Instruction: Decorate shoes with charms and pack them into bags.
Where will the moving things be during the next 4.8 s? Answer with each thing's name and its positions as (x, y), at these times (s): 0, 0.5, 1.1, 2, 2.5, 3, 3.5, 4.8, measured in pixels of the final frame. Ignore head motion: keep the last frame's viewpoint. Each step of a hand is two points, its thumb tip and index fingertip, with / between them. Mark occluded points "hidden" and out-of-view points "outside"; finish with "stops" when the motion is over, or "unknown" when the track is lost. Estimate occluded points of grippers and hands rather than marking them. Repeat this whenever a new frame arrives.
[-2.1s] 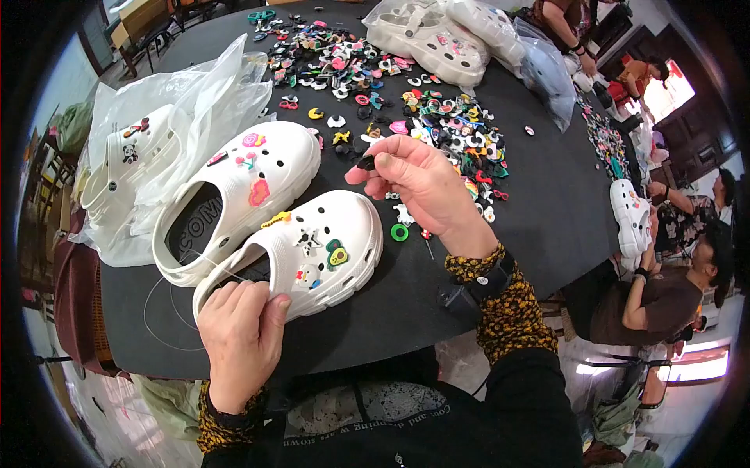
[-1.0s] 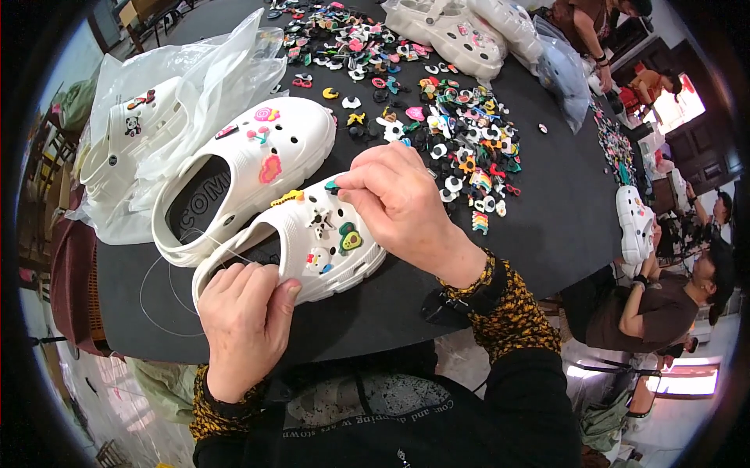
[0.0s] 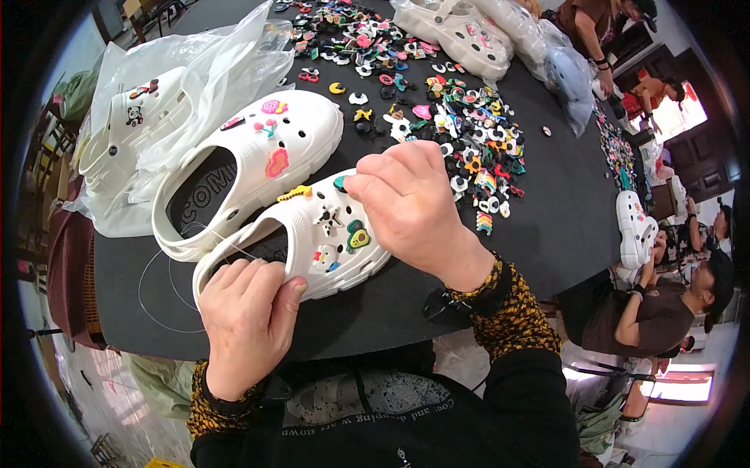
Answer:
white clog with avocado charm: (305, 239) (305, 242) (302, 243) (306, 269) stops
teal shirt-shaped charm: (341, 184) (337, 198) (357, 231) stops
small yellow and purple charm: hidden hidden hidden hidden (405, 125) (368, 113) (315, 138) hidden
left hand: (298, 280)/(277, 284) (299, 287)/(286, 291) (287, 285)/(274, 291) (249, 221)/(230, 172) (251, 224)/(234, 181) (255, 227)/(247, 196) (255, 227)/(244, 187) (99, 188)/(88, 178)
right hand: (367, 193)/(353, 186) (366, 224)/(349, 205) (389, 187)/(368, 184) (394, 158)/(394, 145) (413, 123)/(404, 119) (369, 104)/(364, 103) (332, 134)/(324, 130) (202, 83)/(174, 69)

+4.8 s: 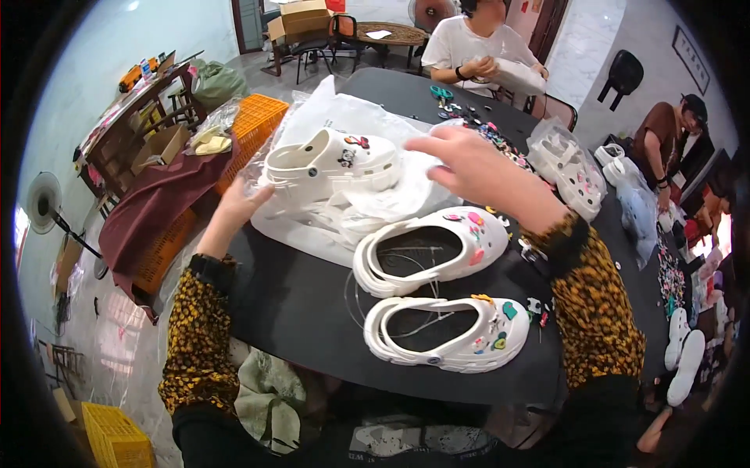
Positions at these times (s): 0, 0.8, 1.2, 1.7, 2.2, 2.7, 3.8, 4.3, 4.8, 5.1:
white clog with panda charm: (334, 164) (411, 107) (555, 203) (575, 228) stops
bunch of translucent white plastic bags: (346, 199) (348, 165) (368, 163) (367, 123) (474, 144) (598, 199) (681, 298) (679, 304) (709, 300) (721, 312)
left hand: (265, 188)/(250, 171) (289, 157)/(279, 173) (291, 173)/(296, 179) (279, 104)/(282, 94) (484, 69)/(508, 62) (609, 138)/(637, 143) (341, 233)/(353, 215) (325, 246)/(335, 227) (330, 254)/(341, 232) (362, 285)/(372, 268)
right hand: (434, 175)/(416, 151) (477, 105)/(478, 90) (584, 204)/(585, 196) (579, 194)/(574, 170) (556, 102)/(556, 24) (614, 151)/(611, 130) (673, 334)/(678, 332) (673, 348)/(675, 341) (685, 349)/(686, 342) (672, 328)/(676, 324)

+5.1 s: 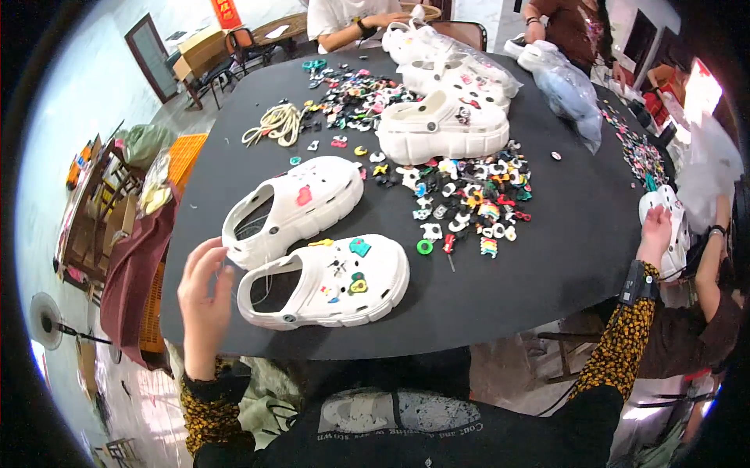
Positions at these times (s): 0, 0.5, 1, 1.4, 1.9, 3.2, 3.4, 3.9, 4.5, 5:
small red and white charm: hidden hidden hidden hidden hidden (428, 192) (428, 178) (425, 172) (337, 182) (336, 188)
left hand: (220, 268)/(220, 250) (297, 286)/(288, 264) (277, 265)/(264, 240) (282, 263)/(272, 224) (276, 269)/(277, 235) (275, 265)/(276, 239) (277, 266)/(276, 239) (282, 266)/(278, 239) (302, 261)/(283, 226) (301, 261)/(284, 225)
right hand: (658, 209)/(661, 204) (466, 131)/(453, 118) (420, 168)/(412, 161) (428, 182)/(422, 178) (431, 190)/(429, 186) (433, 193)/(429, 192) (432, 174)/(425, 177) (431, 172)/(428, 167) (345, 178)/(342, 174) (353, 188)/(346, 184)

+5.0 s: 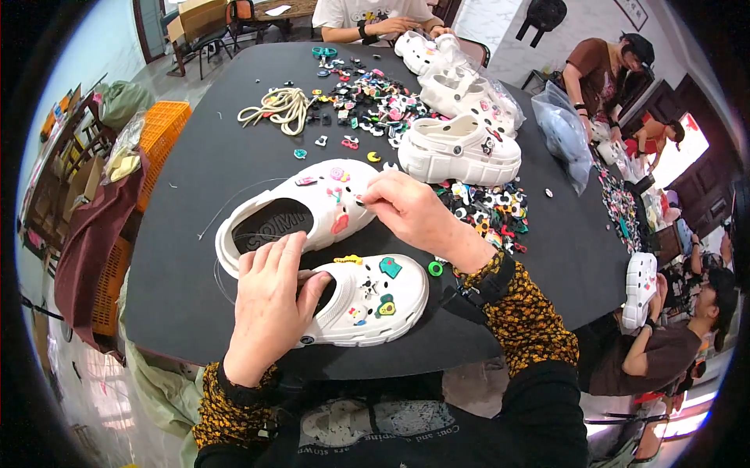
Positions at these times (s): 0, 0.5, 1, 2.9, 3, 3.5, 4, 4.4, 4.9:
white clog with avocado charm: (352, 301) (352, 301) (352, 301) (352, 301) (352, 301) (352, 301) (314, 309) (419, 299) (583, 238)
white clog with pink charms: (302, 213) (300, 215) (302, 213) (306, 208) (306, 209) (321, 207) (308, 205) (399, 195) (602, 204)
left hand: (316, 276)/(302, 235) (315, 279)/(301, 234) (311, 279)/(304, 224) (309, 283)/(314, 241) (307, 283)/(307, 237) (304, 273)/(294, 229) (222, 305)/(211, 277) (210, 308)/(203, 285) (242, 314)/(235, 296)
right hand: (376, 202)/(371, 197) (377, 203)/(373, 200) (369, 203)/(369, 196) (375, 227)/(354, 214) (374, 223)/(352, 211) (314, 271)/(297, 232) (306, 247)/(310, 239) (452, 233)/(453, 221) (611, 213)/(610, 204)

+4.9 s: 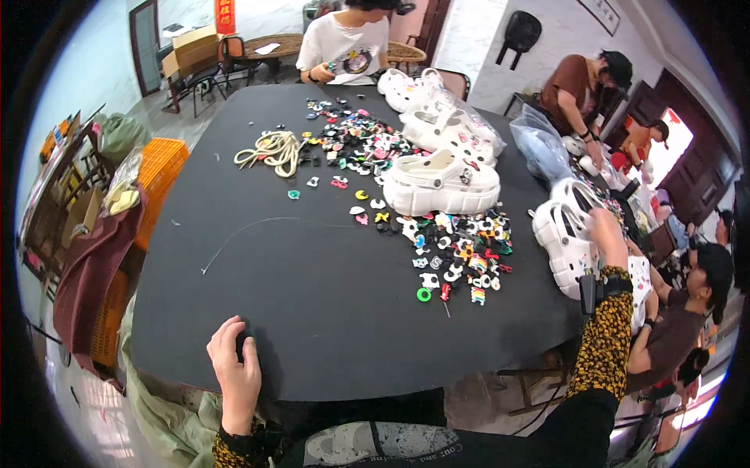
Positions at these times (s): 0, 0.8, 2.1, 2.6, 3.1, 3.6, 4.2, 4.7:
white clog with pink charms: (582, 216) hidden hidden hidden hidden (589, 244) stops
white clog with panda charm: (441, 184) (456, 170) (327, 180) stops
white clog with purple charm and yellow star: hidden hidden hidden hidden hidden hidden (87, 395) (167, 236)
white clog with orange star and W charms: hidden hidden hidden hidden hidden hidden (111, 376) (221, 260)
clear plastic shoe bag: hidden hidden hidden outside outside outside (88, 387) (180, 214)
left hand: (246, 342)/(240, 325) (152, 369)/(147, 360) outside outside outside (207, 465)/(208, 458) unknown
right hand: (593, 223)/(591, 215) (471, 153)/(471, 145) (281, 335)/(256, 327) (292, 339)/(259, 333) (292, 343)/(259, 334) (310, 360)/(283, 347) (355, 335)/(331, 319) (334, 307)/(303, 283)

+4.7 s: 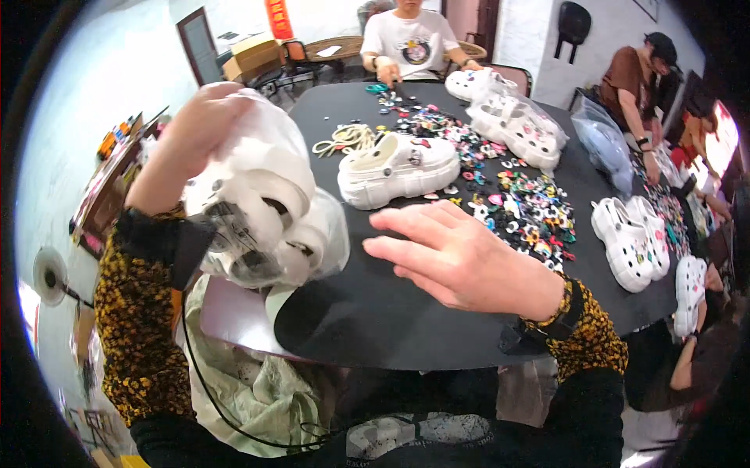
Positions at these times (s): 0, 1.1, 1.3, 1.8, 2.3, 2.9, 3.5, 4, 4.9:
white clog with panda charm: (398, 170) (398, 170) (398, 170) (398, 170) (398, 170) (398, 170) (398, 170) (398, 170) (366, 114)
white clog with purple charm and yellow star: (252, 211) (301, 237) (308, 235) (303, 225) (326, 197) (333, 236) (424, 300) (441, 303) (441, 303)
white clog with orange star and W charms: (302, 234) (317, 170) (320, 167) (340, 163) (366, 150) (356, 171) (421, 218) (446, 234) (446, 234)
clear plastic shoe bag: (264, 193) (311, 212) (312, 209) (308, 205) (335, 186) (334, 204) (270, 217) (296, 228) (301, 237)
left hand: (248, 103)/(258, 105) (243, 186)/(249, 202) (242, 185)/(252, 197) (241, 155)/(251, 157) (271, 123)/(276, 119) (245, 175)/(251, 181) (190, 204)/(194, 211) (305, 248)/(312, 229) (333, 291)/(342, 267)
right hand: (409, 269)/(384, 242) (350, 209)/(333, 193) (340, 195)/(331, 168) (343, 203)/(336, 204) (384, 209)/(389, 184) (395, 213)/(401, 209) (483, 256)/(493, 249) (484, 212)/(476, 197) (384, 103)/(386, 99)

